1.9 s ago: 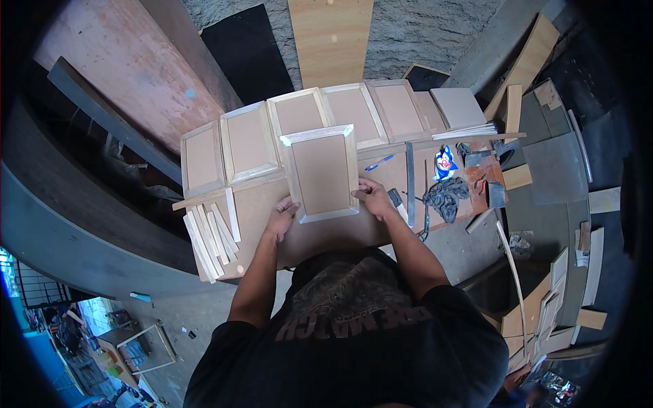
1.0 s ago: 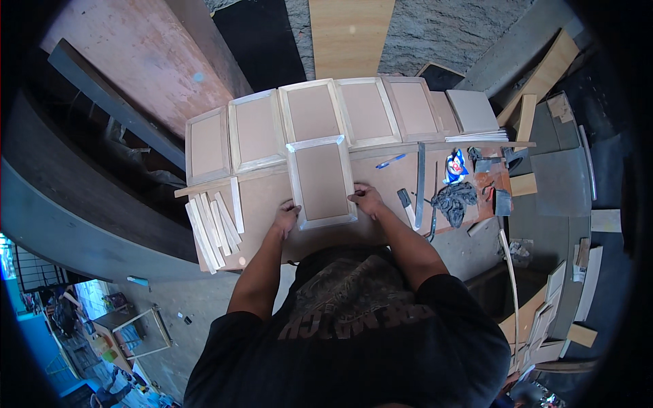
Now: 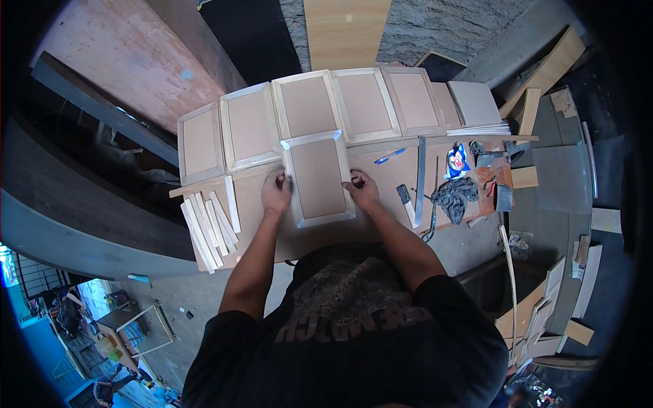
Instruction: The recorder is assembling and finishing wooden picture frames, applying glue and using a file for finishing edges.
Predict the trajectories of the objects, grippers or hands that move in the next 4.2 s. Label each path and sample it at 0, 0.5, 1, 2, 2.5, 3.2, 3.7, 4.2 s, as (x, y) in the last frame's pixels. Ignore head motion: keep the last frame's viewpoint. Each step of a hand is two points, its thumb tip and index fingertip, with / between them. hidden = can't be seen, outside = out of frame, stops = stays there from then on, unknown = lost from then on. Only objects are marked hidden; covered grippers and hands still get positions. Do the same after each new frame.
left hand: (288, 179)/(284, 173) (321, 143)/(324, 129) (325, 143)/(330, 133) (300, 172)/(286, 167) (300, 180)/(296, 178) stops
right hand: (344, 185)/(351, 175) (348, 182)/(351, 174) (338, 190)/(349, 170) (353, 164)/(354, 155) (348, 157)/(341, 127) (347, 158)/(336, 132) stops

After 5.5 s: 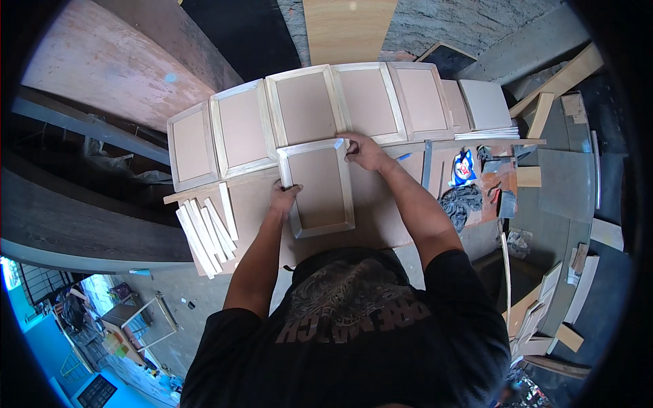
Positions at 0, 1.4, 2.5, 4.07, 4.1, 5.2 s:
left hand: (302, 186)/(298, 182) (302, 186)/(297, 183) (285, 181)/(289, 179) (293, 164)/(282, 143) (292, 164)/(281, 144) (282, 173)/(283, 172)
right hand: (349, 160)/(337, 137) (348, 161)/(336, 136) (348, 172)/(361, 146) (343, 164)/(354, 140) (342, 164)/(354, 141) (343, 170)/(357, 147)

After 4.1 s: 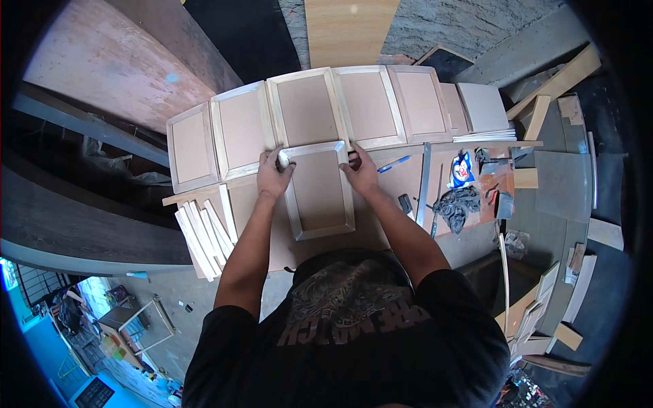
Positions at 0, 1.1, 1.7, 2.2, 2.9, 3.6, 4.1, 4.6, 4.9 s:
wooden picture frame with backing board: (317, 191) (318, 190) (315, 168) (325, 171) (341, 192) (321, 182) stops
left hand: (293, 166)/(282, 146) (283, 175)/(283, 174) (271, 148)/(275, 142) (272, 164)/(271, 150) (312, 221)/(303, 197) (247, 165)/(247, 146) (252, 161)/(254, 143) (257, 164)/(255, 147) (255, 168)/(253, 151)
right hand: (343, 166)/(354, 143) (343, 172)/(357, 149) (352, 147)/(369, 119) (372, 159)/(394, 124) (384, 169)/(401, 132) (386, 195)/(429, 145) (385, 214)/(429, 169) (385, 167)/(411, 130) (385, 166)/(411, 129)

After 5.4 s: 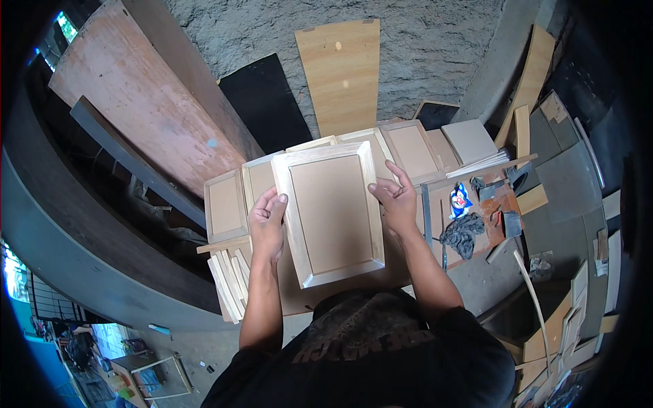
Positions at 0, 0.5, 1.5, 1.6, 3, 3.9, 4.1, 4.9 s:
wooden picture frame with backing board: (330, 214) (327, 205) (338, 225) (338, 228) (338, 236) stops
left hand: (285, 197)/(283, 186) (287, 190)/(288, 183) (303, 222)/(311, 221) (304, 231)/(311, 229) (293, 277)/(293, 278) (297, 277)/(296, 284) (301, 285)/(298, 286) (318, 316)/(302, 297)
right hand: (371, 188)/(385, 163) (362, 185)/(374, 163) (365, 220)/(364, 213) (364, 224)/(363, 217) (384, 237)/(382, 239) (389, 261)/(389, 259) (387, 265)/(390, 259) (388, 279)/(390, 272)

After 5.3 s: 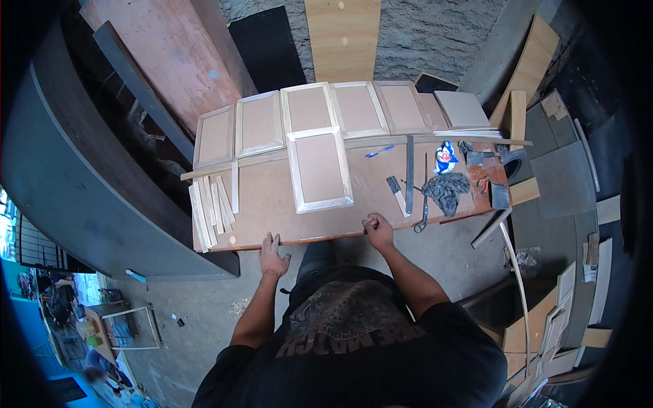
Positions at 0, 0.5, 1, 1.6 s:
right hand: (365, 221)/(370, 217) (371, 212)/(375, 216) (378, 215)/(379, 218) (381, 216)/(380, 218)

